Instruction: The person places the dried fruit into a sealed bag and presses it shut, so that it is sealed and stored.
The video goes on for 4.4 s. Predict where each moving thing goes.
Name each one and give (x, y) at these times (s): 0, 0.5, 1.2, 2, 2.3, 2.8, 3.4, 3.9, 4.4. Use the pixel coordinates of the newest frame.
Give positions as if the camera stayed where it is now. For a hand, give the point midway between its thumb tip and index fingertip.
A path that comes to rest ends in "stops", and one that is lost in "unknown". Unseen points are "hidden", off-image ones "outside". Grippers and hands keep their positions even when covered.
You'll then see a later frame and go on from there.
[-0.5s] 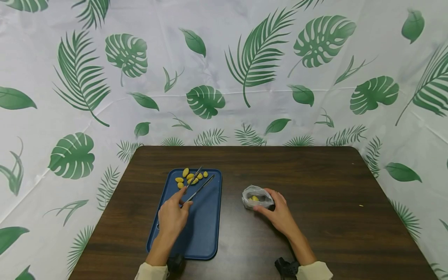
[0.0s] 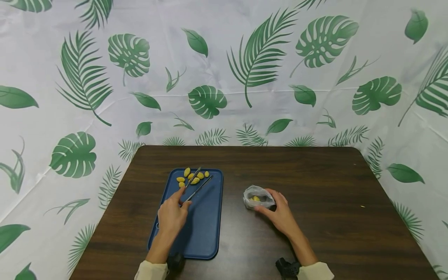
metal tongs: (189, 193) (186, 194) (184, 195) (183, 197) (184, 196) (187, 195) (192, 194) (196, 193) (202, 194)
long yellow dried fruit: (195, 180) (195, 180) (195, 180) (197, 180) (200, 178) (203, 178) (209, 176) (214, 175) (222, 176)
left hand: (190, 193) (187, 193) (184, 195) (184, 197) (186, 196) (189, 196) (194, 195) (198, 194) (203, 196)

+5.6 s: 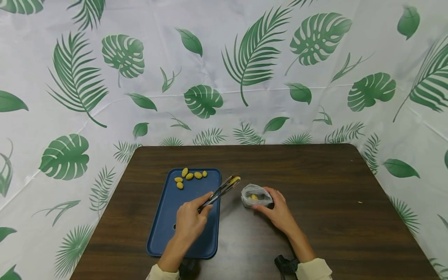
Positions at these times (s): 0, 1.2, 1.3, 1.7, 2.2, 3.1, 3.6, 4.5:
metal tongs: (212, 198) (224, 202) (224, 202) (225, 201) (217, 200) (210, 199) (206, 198) (199, 196)
long yellow dried fruit: (235, 180) (248, 186) (249, 187) (251, 196) stops
left hand: (215, 199) (228, 203) (228, 203) (228, 202) (221, 201) (215, 200) (210, 199) (203, 198)

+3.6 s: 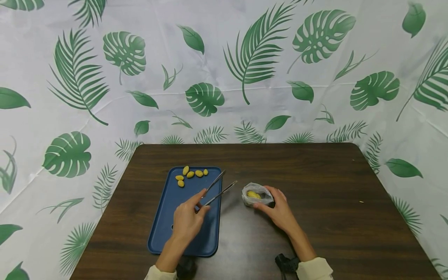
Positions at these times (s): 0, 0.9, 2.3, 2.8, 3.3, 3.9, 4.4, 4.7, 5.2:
metal tongs: (206, 197) (200, 194) (187, 192) (182, 193) (176, 195) (169, 197) (168, 199) stops
left hand: (210, 198) (204, 196) (190, 193) (185, 193) (181, 194) (174, 195) (172, 197) (171, 198) (169, 200)

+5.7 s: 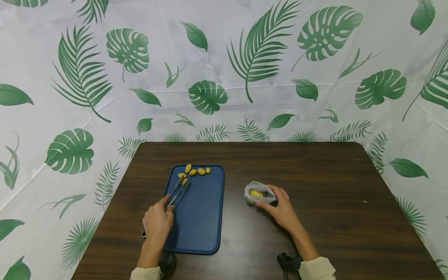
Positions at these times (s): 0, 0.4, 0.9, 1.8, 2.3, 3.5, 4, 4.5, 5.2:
metal tongs: (170, 200) (172, 199) (176, 196) (182, 195) (188, 194) (197, 194) (204, 196) (210, 197) (220, 200)
small yellow dried fruit: (184, 181) (187, 179) (190, 176) (199, 174) (205, 173) (217, 175) (226, 177) (233, 180) (244, 183)
left hand: (173, 199) (175, 198) (179, 197) (184, 194) (189, 194) (199, 195) (207, 196) (213, 198) (222, 202)

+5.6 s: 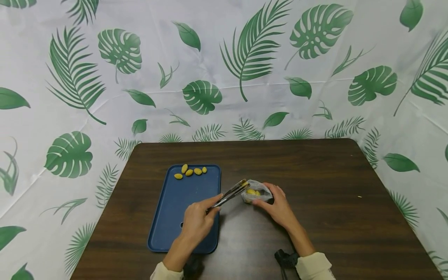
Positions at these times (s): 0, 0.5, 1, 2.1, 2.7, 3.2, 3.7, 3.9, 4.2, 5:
metal tongs: (222, 200) (224, 199) (209, 195) (194, 191) (188, 190) (185, 190) stops
left hand: (224, 202) (226, 201) (213, 197) (197, 191) (191, 191) (189, 191) stops

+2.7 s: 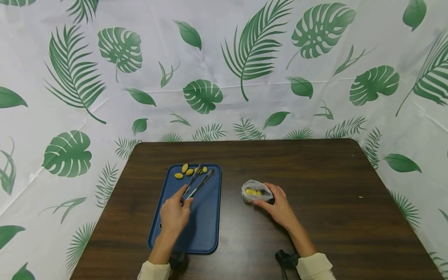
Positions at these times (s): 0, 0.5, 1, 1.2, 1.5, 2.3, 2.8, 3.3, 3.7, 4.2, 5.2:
metal tongs: (188, 190) (185, 190) (184, 189) (183, 188) (183, 189) (184, 189) (184, 189) (184, 190) (186, 189) (189, 188) (197, 189)
oval yellow dried fruit: (199, 171) (199, 171) (199, 171) (199, 171) (199, 171) (200, 172) (201, 171) (202, 171) (204, 170) (206, 170) (217, 170)

